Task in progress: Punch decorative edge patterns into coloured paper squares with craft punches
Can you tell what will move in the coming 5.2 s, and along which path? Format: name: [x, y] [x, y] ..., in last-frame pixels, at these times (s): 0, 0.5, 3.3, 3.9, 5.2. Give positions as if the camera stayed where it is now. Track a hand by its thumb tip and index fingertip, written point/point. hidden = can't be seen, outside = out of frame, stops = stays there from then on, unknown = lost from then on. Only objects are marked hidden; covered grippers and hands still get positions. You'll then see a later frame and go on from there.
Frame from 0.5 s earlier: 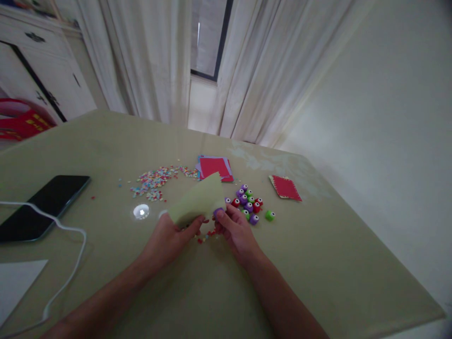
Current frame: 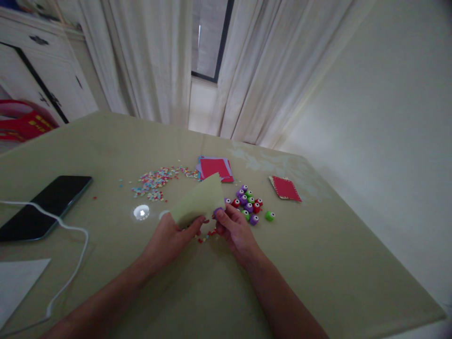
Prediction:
light green paper square: [198, 201] [194, 207] [183, 185] [193, 187] [207, 197]
purple craft punch: [218, 214] [217, 214] [276, 336] [229, 235] [237, 228]
left hand: [204, 217]/[205, 218] [205, 217]/[206, 216] [186, 203]/[176, 200] [195, 207]/[189, 204] [205, 219]/[191, 216]

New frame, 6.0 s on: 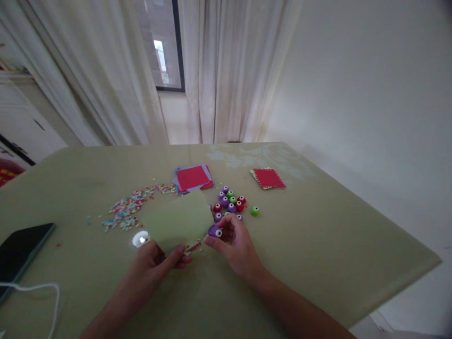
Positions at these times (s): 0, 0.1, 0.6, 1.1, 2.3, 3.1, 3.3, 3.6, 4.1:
purple craft punch: [215, 233] [216, 234] [215, 231] [221, 224] [220, 225] [218, 228] [217, 229] stops
right hand: [204, 240]/[219, 229] [204, 241]/[219, 230] [205, 239]/[219, 229] [213, 231]/[226, 223] [212, 232]/[225, 224] [210, 235]/[224, 226] [209, 236]/[222, 226] [209, 236]/[221, 226] [214, 229]/[216, 220]

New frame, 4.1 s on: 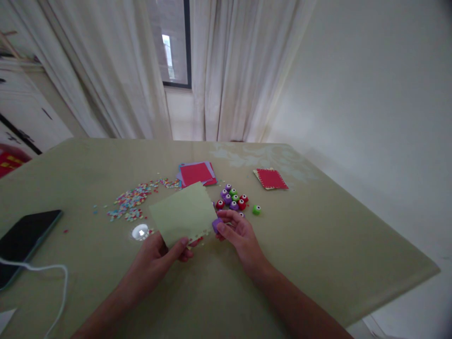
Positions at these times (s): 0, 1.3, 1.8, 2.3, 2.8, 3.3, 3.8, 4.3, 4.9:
light green paper square: [184, 213] [185, 213] [174, 222] [174, 224] stops
purple craft punch: [218, 226] [211, 234] [205, 239] [206, 240] stops
left hand: [192, 239]/[187, 246] [189, 240]/[186, 233] [192, 238]/[191, 243] [193, 241]/[192, 243] [193, 241]/[190, 250] [193, 243]/[190, 253] [193, 244]/[191, 252] [193, 245]/[190, 255] [194, 247]/[194, 248]
right hand: [218, 224]/[218, 216] [211, 232]/[212, 228] [206, 239]/[204, 234] [204, 242]/[201, 237] [201, 246]/[202, 247] [202, 246]/[203, 247] stops

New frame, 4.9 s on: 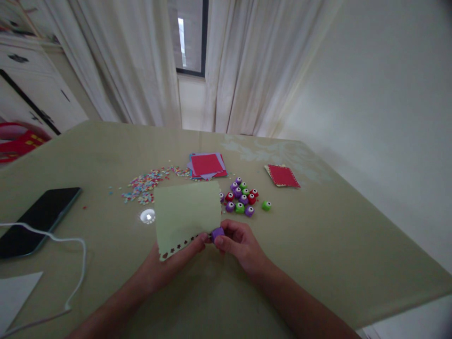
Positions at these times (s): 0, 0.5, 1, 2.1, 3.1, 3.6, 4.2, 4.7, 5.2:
light green paper square: [187, 215] [187, 214] [189, 216] [141, 192] [137, 195] [133, 193] [174, 196] [172, 198] [170, 200]
purple craft punch: [218, 234] [218, 234] [219, 235] [216, 234] [201, 224] hidden hidden hidden hidden
pile of coloured craft punches: [239, 197] [239, 197] [239, 197] [239, 197] [239, 197] [239, 197] [234, 199] [219, 205] [201, 226]
left hand: [204, 236]/[203, 237] [204, 236]/[202, 242] [205, 236]/[203, 243] [169, 205]/[167, 230] [169, 204]/[169, 226] [165, 203]/[168, 222] [189, 209]/[186, 210] unknown
right hand: [214, 239]/[215, 239] [214, 240]/[216, 239] [214, 241]/[219, 239] [218, 243]/[214, 233] [204, 236]/[202, 219] [197, 221]/[197, 217] [252, 181]/[248, 176] [223, 177]/[223, 172] [195, 180]/[194, 182]

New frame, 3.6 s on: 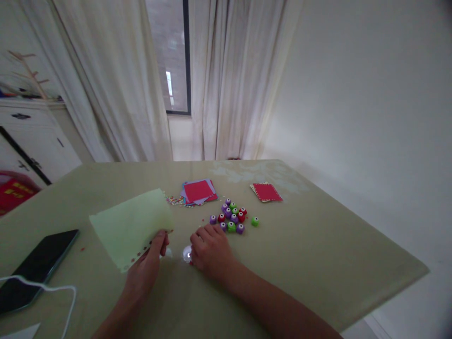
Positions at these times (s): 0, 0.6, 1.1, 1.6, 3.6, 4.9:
light green paper square: [133, 226] [170, 224] [169, 226] [167, 229] [153, 228] [178, 245]
pile of coloured craft punches: [230, 217] [225, 219] [213, 227] [197, 250] [162, 218] [162, 218]
green craft punch: hidden hidden hidden hidden [203, 252] [211, 245]
left hand: [163, 231]/[165, 251] [185, 234]/[182, 237] unknown
right hand: [193, 246]/[193, 242] [240, 200]/[236, 197] [214, 200]/[213, 196] [189, 207]/[188, 209] [200, 258]/[201, 250] [205, 255]/[209, 244]

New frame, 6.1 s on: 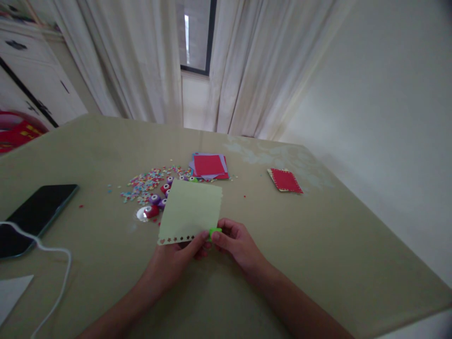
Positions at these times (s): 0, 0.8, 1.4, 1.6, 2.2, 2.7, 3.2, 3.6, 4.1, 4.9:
light green paper square: [191, 212] [191, 217] [167, 204] [157, 201] [137, 198] [157, 211] [168, 207] [173, 206] [176, 205] [179, 213]
green craft punch: [215, 234] [217, 231] [248, 202] stops
green craft punch: hidden hidden hidden hidden [208, 214] [220, 211] [210, 222] stops
red craft punch: hidden hidden hidden [198, 194] [209, 201] [213, 202] stops
left hand: [207, 231]/[204, 244] [210, 231]/[209, 247] [197, 218]/[194, 235] [189, 213]/[188, 234] [173, 208]/[178, 229] [194, 216]/[196, 223] [188, 218]/[193, 232] [193, 222]/[196, 238] [195, 223]/[197, 238] [201, 227]/[198, 240]
right hand: [210, 235]/[212, 235] [207, 234]/[213, 235] [243, 201]/[242, 195] [241, 198]/[246, 187] [206, 220]/[203, 209] [215, 212]/[219, 208] [206, 228]/[212, 216] [205, 230]/[211, 214] [207, 230]/[207, 214] [206, 226]/[208, 217]

